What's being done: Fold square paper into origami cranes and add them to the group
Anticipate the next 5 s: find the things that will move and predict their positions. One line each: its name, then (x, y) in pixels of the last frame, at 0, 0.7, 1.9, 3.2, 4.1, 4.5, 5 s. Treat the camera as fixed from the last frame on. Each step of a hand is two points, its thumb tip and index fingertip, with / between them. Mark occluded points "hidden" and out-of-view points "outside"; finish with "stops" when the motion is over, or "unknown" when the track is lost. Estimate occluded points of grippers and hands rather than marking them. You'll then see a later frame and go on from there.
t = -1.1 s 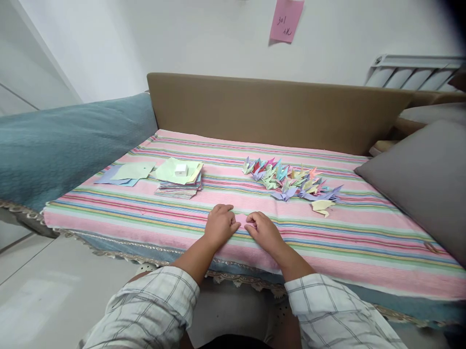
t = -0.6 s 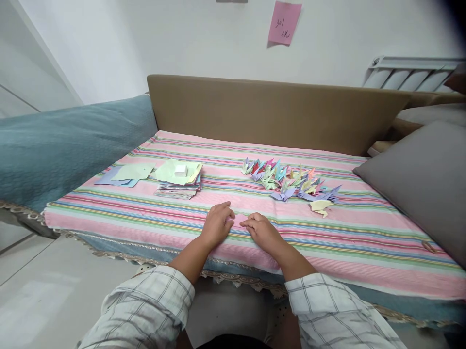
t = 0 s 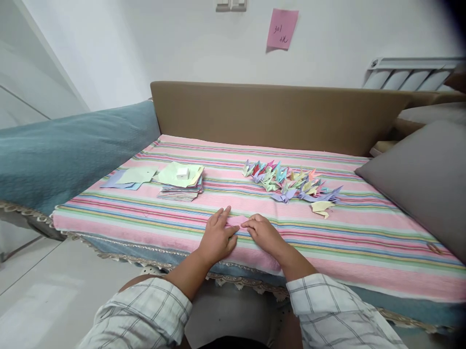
left hand: (235, 236)/(241, 228) (238, 238)/(242, 230) (236, 237)/(245, 235) (238, 227)/(237, 231) (236, 226)/(233, 230) (234, 226)/(238, 218) (234, 228)/(243, 229)

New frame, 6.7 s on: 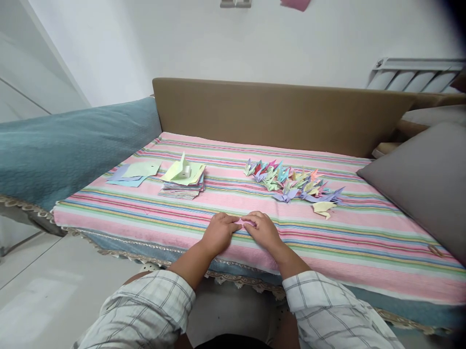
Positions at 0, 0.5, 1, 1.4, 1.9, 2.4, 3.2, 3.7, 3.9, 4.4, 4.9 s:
pink origami paper: (242, 223) (235, 223) (241, 221) (245, 216) (246, 216) (244, 217) (244, 215) (246, 214) (247, 215) (248, 217) (249, 218)
left hand: (236, 228)/(243, 227) (221, 226)/(229, 225) (242, 225)/(239, 219) (242, 219)/(238, 219) (247, 215)/(239, 217) (247, 217)/(242, 220) (246, 219)/(245, 220) (246, 219)/(249, 219) (247, 220)/(250, 221) stops
right hand: (246, 223)/(241, 220) (245, 224)/(239, 220) (245, 224)/(241, 221) (249, 219)/(256, 206) (248, 215)/(248, 216) (248, 216)/(249, 214) (247, 219)/(246, 217) (247, 217)/(246, 217) (248, 218)/(246, 217) (249, 219)/(247, 217) (249, 219)/(249, 219)

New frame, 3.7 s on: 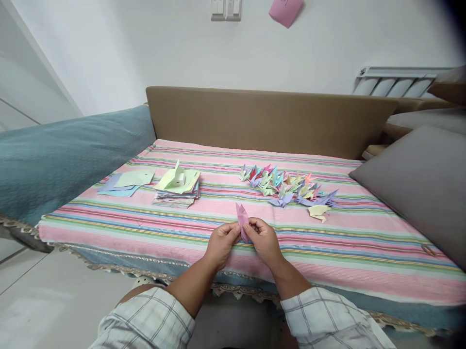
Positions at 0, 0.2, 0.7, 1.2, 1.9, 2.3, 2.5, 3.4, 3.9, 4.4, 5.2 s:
pink origami paper: (242, 222) (243, 222) (245, 225) (246, 225) (247, 229) (247, 229) (247, 230) (242, 229) (243, 230) (240, 227) (243, 231)
left hand: (242, 227)/(246, 226) (243, 228)/(246, 229) (242, 229)/(246, 229) (243, 230)/(247, 231) (243, 231)/(245, 233) (242, 230)/(245, 233) (242, 230)/(244, 235) (244, 231)/(243, 233) (245, 232)/(242, 231) (243, 229)/(238, 233) (244, 232)/(239, 229)
right hand: (244, 225)/(243, 224) (245, 226)/(243, 224) (246, 227)/(244, 225) (245, 227)/(246, 227) (248, 230)/(247, 227) (247, 230)/(247, 228) (247, 230)/(247, 228) (243, 230)/(244, 229) (244, 230)/(244, 230) (241, 234)/(238, 228) (246, 228)/(245, 227)

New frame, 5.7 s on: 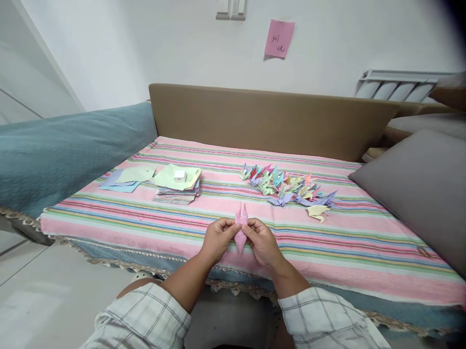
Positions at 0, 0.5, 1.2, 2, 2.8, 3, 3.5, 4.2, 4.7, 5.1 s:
pink origami paper: (241, 229) (241, 230) (240, 230) (240, 238) (245, 243) (244, 242) (244, 243) (243, 246) (244, 246) (235, 232)
left hand: (242, 226)/(238, 226) (242, 226)/(239, 228) (242, 226)/(240, 230) (246, 231)/(239, 240) (251, 239)/(246, 244) (249, 238)/(246, 244) (247, 236)/(244, 244) (250, 238)/(241, 247) (251, 240)/(240, 249) (239, 224)/(233, 234)
right hand: (244, 226)/(244, 226) (243, 225)/(242, 226) (242, 225)/(241, 223) (244, 222)/(242, 226) (248, 222)/(250, 227) (247, 223)/(247, 225) (243, 224)/(245, 232) (245, 222)/(248, 231) (250, 218)/(249, 229) (238, 229)/(240, 234)

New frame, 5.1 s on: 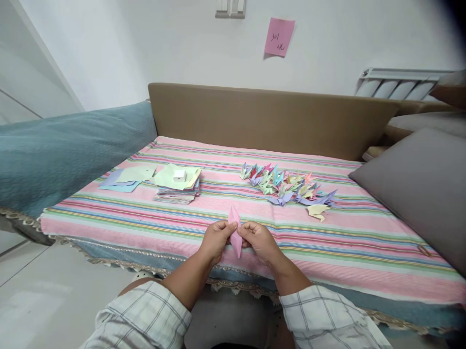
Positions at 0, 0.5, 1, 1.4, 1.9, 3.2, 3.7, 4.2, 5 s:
left hand: (239, 223)/(233, 233) (237, 220)/(233, 231) (239, 228)/(236, 224) (235, 235)/(236, 236) (237, 246)/(239, 236) (237, 232)/(235, 235) (236, 233)/(233, 231) (236, 235)/(235, 233) (235, 234)/(235, 228)
right hand: (238, 228)/(240, 233) (233, 232)/(237, 237) (238, 229)/(243, 228) (246, 235)/(237, 235) (245, 239)/(236, 235) (242, 232)/(244, 239) stops

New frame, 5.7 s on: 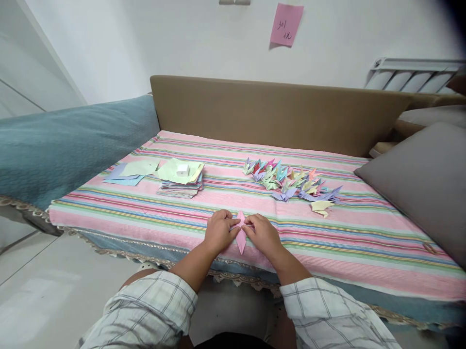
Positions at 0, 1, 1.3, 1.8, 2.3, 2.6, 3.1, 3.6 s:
left hand: (238, 228)/(240, 220) (236, 226)/(240, 218) (237, 226)/(239, 218) (236, 224)/(234, 215) (237, 222)/(234, 218) (238, 228)/(237, 219) (243, 223)/(234, 215) (243, 218)/(244, 227)
right hand: (245, 226)/(245, 225) (245, 226)/(243, 221) (245, 227)/(242, 218) (245, 226)/(242, 218) (245, 226)/(245, 215) (245, 226)/(243, 218) (250, 218)/(246, 211) (249, 221)/(246, 218)

